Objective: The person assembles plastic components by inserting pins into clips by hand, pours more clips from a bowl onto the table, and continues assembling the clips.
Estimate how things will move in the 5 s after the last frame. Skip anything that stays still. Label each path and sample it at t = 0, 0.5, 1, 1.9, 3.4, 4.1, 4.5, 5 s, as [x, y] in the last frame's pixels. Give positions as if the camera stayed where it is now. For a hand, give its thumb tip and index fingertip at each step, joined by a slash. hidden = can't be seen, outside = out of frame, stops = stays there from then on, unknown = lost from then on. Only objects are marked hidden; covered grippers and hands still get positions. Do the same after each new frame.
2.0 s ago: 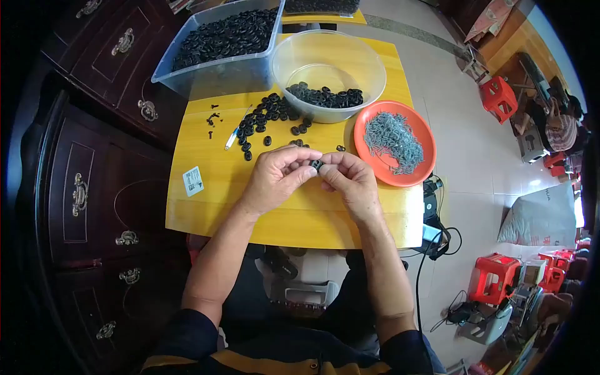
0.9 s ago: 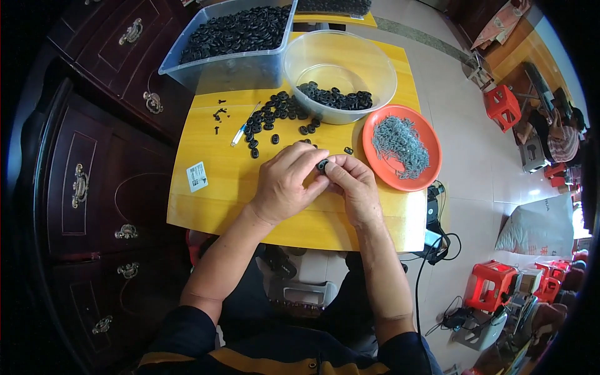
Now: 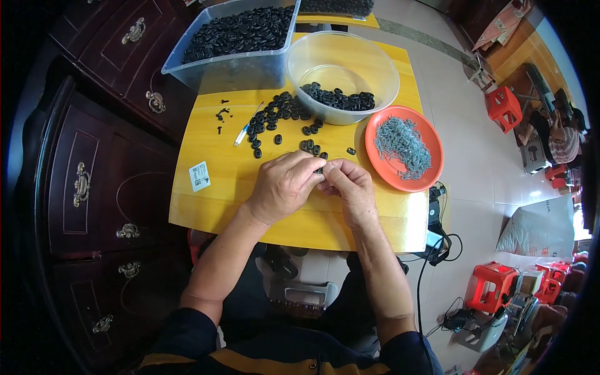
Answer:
black oval plastic clip: [319, 171] [281, 179] hidden hidden hidden hidden hidden hidden
small black plastic insert: hidden hidden hidden [344, 185] [329, 174] [329, 173] [327, 174] [324, 175]
left hand: [321, 174]/[322, 162] [282, 186]/[284, 175] [302, 182]/[305, 178] [297, 173]/[299, 168] [295, 165]/[293, 163] [315, 169]/[318, 162] [316, 173]/[321, 156] [317, 174]/[320, 159]
right hand: [328, 166]/[320, 171] [350, 159]/[347, 163] [361, 183]/[362, 178] [349, 191]/[352, 184] [333, 178]/[334, 170] [331, 177]/[331, 170] unknown

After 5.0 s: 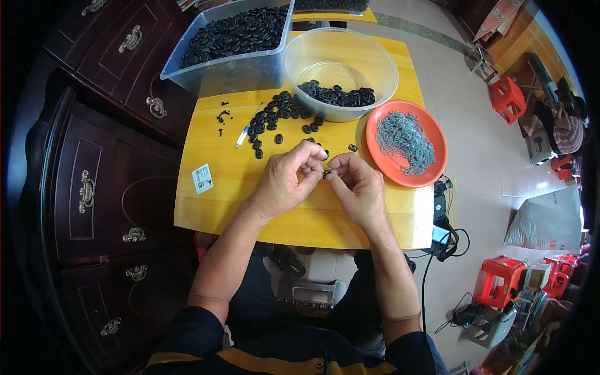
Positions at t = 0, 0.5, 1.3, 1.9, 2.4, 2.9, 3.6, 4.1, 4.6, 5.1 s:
black oval plastic clip: hidden [299, 154] [300, 159] [301, 152] [316, 161] [317, 160] [320, 160] [322, 162] [326, 168] [323, 163]
small black plastic insert: [326, 173] [339, 163] [338, 164] [333, 166] [331, 167] [333, 166] [331, 167] [333, 165] hidden hidden
left hand: [318, 172]/[321, 157] [291, 158]/[296, 141] [297, 162]/[296, 154] [304, 159]/[304, 150] [315, 163]/[320, 152] [315, 162]/[321, 155] [319, 165]/[322, 153] [320, 170]/[326, 155] [322, 173]/[332, 160] [325, 173]/[327, 147]
right hand: [331, 177]/[332, 168] [340, 166]/[340, 158] [340, 166]/[339, 160] [334, 169]/[333, 163] [333, 169]/[331, 162] [335, 168]/[333, 161] [333, 168]/[331, 162] [334, 168]/[333, 161] [333, 168]/[329, 165] [332, 162]/[326, 164]

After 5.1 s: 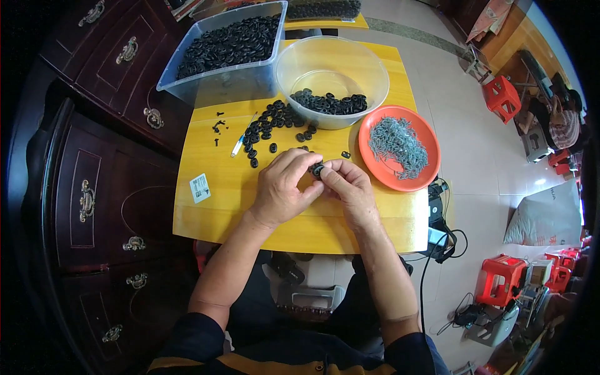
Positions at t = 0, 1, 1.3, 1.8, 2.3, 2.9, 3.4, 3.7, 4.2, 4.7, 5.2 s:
black oval plastic clip: [318, 171] [299, 174] [285, 180] hidden hidden hidden hidden hidden hidden hidden hidden
small metal pin: hidden hidden hidden hidden hidden hidden [343, 159] [329, 169] [322, 169] hidden hidden
left hand: [320, 181]/[320, 155] [300, 182]/[299, 171] [285, 187]/[285, 176] [298, 176]/[299, 170] [302, 174]/[303, 171] [304, 175]/[304, 172] [320, 175]/[321, 164] [323, 176]/[328, 162] [316, 166]/[312, 166] [307, 162]/[305, 159] unknown
right hand: [326, 169]/[321, 171] [345, 163]/[341, 168] [376, 164]/[379, 161] [378, 154]/[381, 152] [380, 151]/[383, 153] [380, 148]/[384, 150] [349, 158]/[349, 167] [330, 166]/[331, 178] [326, 171]/[329, 177] [330, 184]/[336, 184] [353, 180]/[356, 178]

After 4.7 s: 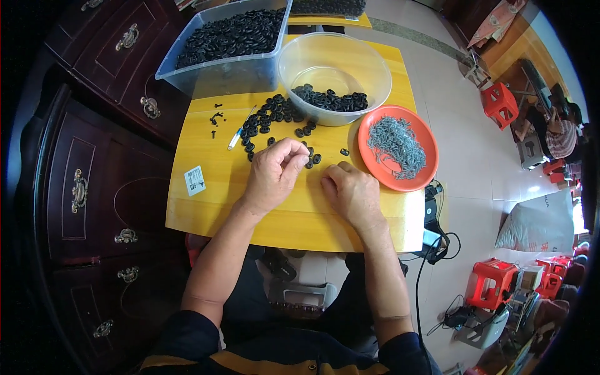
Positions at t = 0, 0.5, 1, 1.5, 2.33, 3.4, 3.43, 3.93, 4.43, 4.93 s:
small black plastic insert: hidden hidden hidden [338, 166] [332, 165] [326, 169] [326, 169] [357, 153] stops
right hand: [326, 181]/[332, 181] [349, 177]/[352, 175] [346, 177]/[351, 175] [339, 167]/[341, 159] [339, 162]/[332, 157] [327, 170]/[324, 167] [327, 170]/[324, 168] [362, 151]/[357, 150] [369, 152]/[364, 152] [363, 151]/[358, 148]

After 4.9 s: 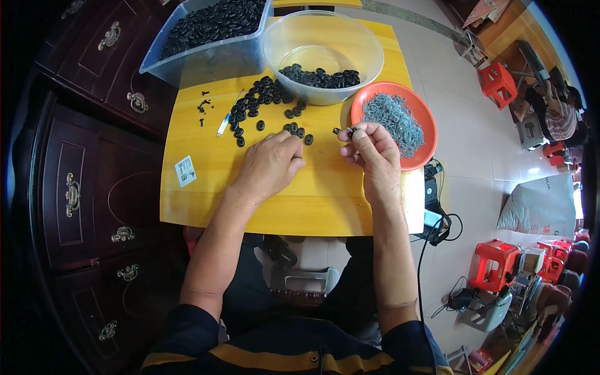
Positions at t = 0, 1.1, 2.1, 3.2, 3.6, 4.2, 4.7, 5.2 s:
black oval plastic clip: hidden [307, 142] [307, 140] [310, 146] [311, 146] [308, 144] [308, 146] [311, 165]
small black plastic insert: [352, 132] [326, 144] [320, 148] [318, 150] [318, 150] hidden hidden hidden
left hand: [300, 160]/[295, 152] [306, 147]/[309, 138] [303, 148]/[306, 133] [307, 153]/[311, 138] [309, 154]/[311, 139] [305, 151]/[307, 137] [305, 154]/[310, 140] [308, 170]/[311, 161]
right hand: [359, 130]/[353, 128] [333, 141]/[326, 142] [324, 146]/[321, 146] [322, 148]/[320, 146] [324, 146]/[321, 146] [317, 154]/[315, 148] [315, 157]/[317, 154] [329, 151]/[330, 154]

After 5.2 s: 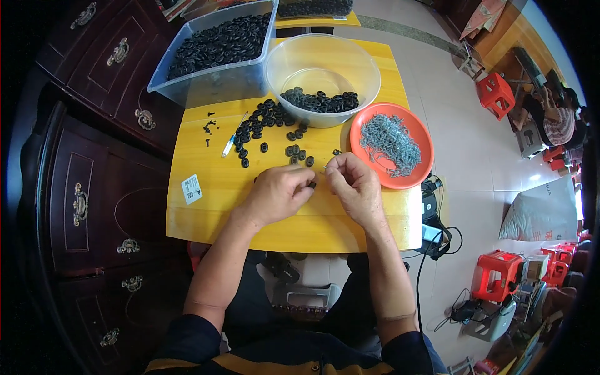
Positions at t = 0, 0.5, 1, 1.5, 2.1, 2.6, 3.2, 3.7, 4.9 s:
small black plastic insert: hidden hidden hidden [320, 172] [317, 173] [316, 175] [316, 175] [315, 175] [333, 165]
left hand: [309, 189]/[312, 181] [307, 178]/[310, 166] [310, 176]/[311, 173] [307, 172]/[306, 172] [306, 173]/[305, 173] [306, 174]/[305, 175] [307, 174]/[305, 174] [307, 175]/[306, 176] [304, 178]/[307, 171]
right hand: [329, 172]/[330, 173] [323, 174]/[323, 177] [322, 174]/[319, 174] [321, 175]/[320, 166] [320, 177]/[319, 169] [319, 178]/[320, 172] [320, 177]/[320, 170] [321, 178]/[319, 171] [336, 167]/[335, 159]

